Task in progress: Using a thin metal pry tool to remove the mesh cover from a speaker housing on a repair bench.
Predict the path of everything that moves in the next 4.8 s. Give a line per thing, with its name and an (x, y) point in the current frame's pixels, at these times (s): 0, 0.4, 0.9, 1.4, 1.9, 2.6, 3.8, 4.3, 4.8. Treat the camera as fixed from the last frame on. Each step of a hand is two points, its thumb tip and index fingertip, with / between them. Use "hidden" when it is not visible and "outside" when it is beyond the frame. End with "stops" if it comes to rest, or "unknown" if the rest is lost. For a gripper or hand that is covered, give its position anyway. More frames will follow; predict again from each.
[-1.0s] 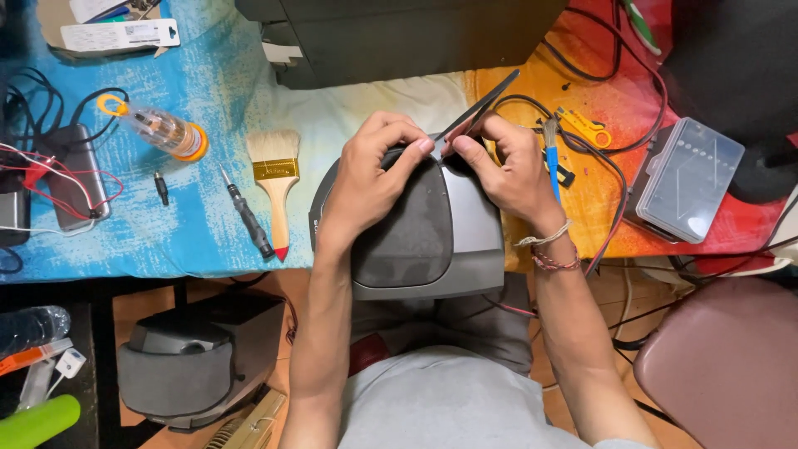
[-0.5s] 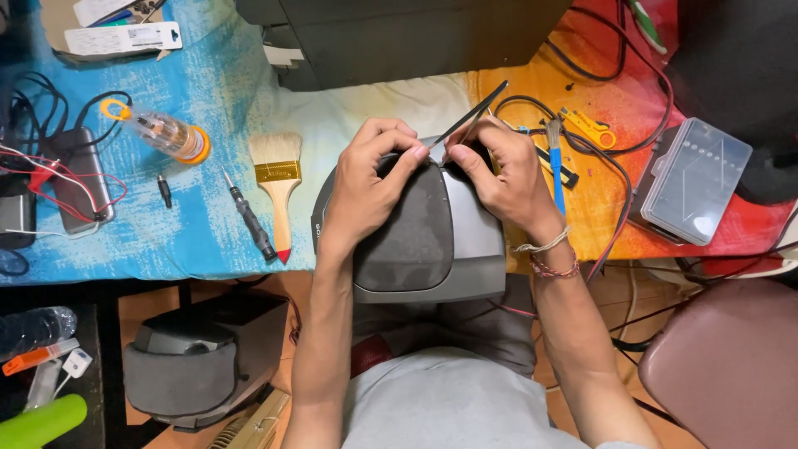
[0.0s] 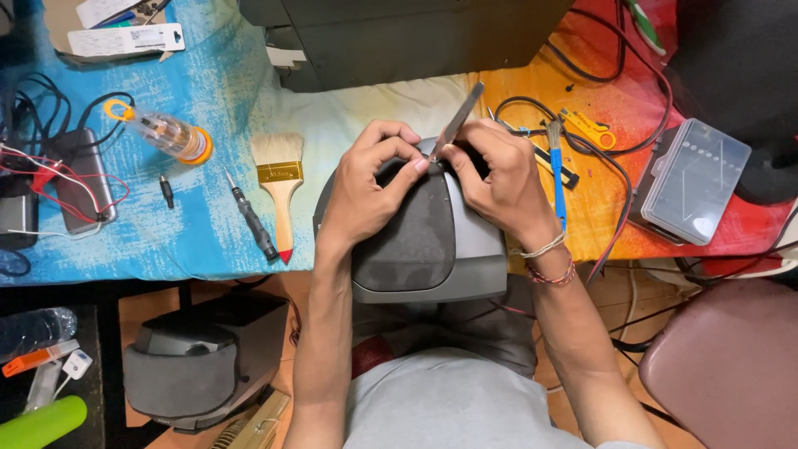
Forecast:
thin metal tweezers (pry tool): (458, 120) (465, 125) (493, 116) (509, 126) (537, 143) (547, 157) outside outside (785, 328)
left hand: (423, 159)/(423, 166) (422, 156)/(419, 163) (428, 162)/(432, 123) (435, 161)/(432, 120) (450, 184)/(452, 159) (429, 198)/(417, 193) (758, 361)/(743, 326) (753, 332)/(764, 324) (695, 317)/(697, 306)
right hand: (448, 144)/(451, 148) (452, 140)/(440, 139) (468, 133)/(457, 128) (476, 138)/(469, 132) (499, 155)/(491, 151) (508, 169)/(500, 163) outside/(792, 332) outside/(790, 341) (736, 335)/(718, 326)

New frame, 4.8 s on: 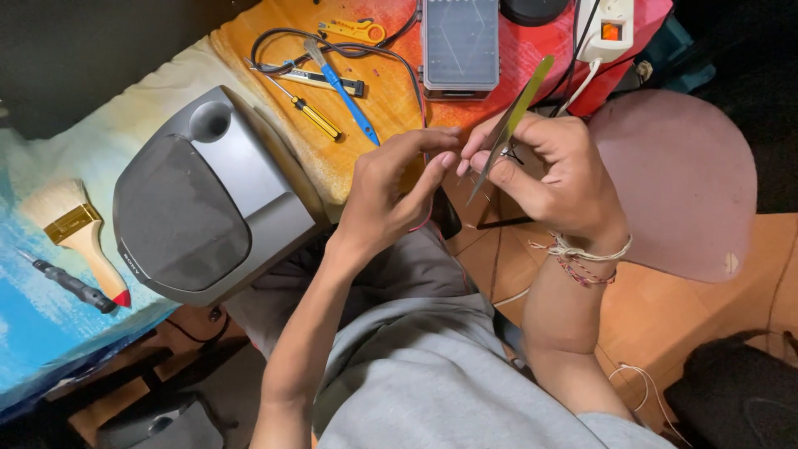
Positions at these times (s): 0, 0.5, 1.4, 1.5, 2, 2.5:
thin metal tweezers (pry tool): (511, 125) (463, 134) (362, 97) (325, 87) (248, 132) (230, 132)
left hand: (450, 157)/(455, 146) (420, 164)/(433, 150) (284, 165)/(270, 130) (211, 160)/(181, 123) (205, 162)/(143, 133) (138, 143)/(149, 124)
right hand: (478, 154)/(467, 155) (432, 163)/(423, 165) (330, 134)/(321, 124) (298, 124)/(287, 113) (209, 143)/(207, 137) (194, 137)/(192, 135)

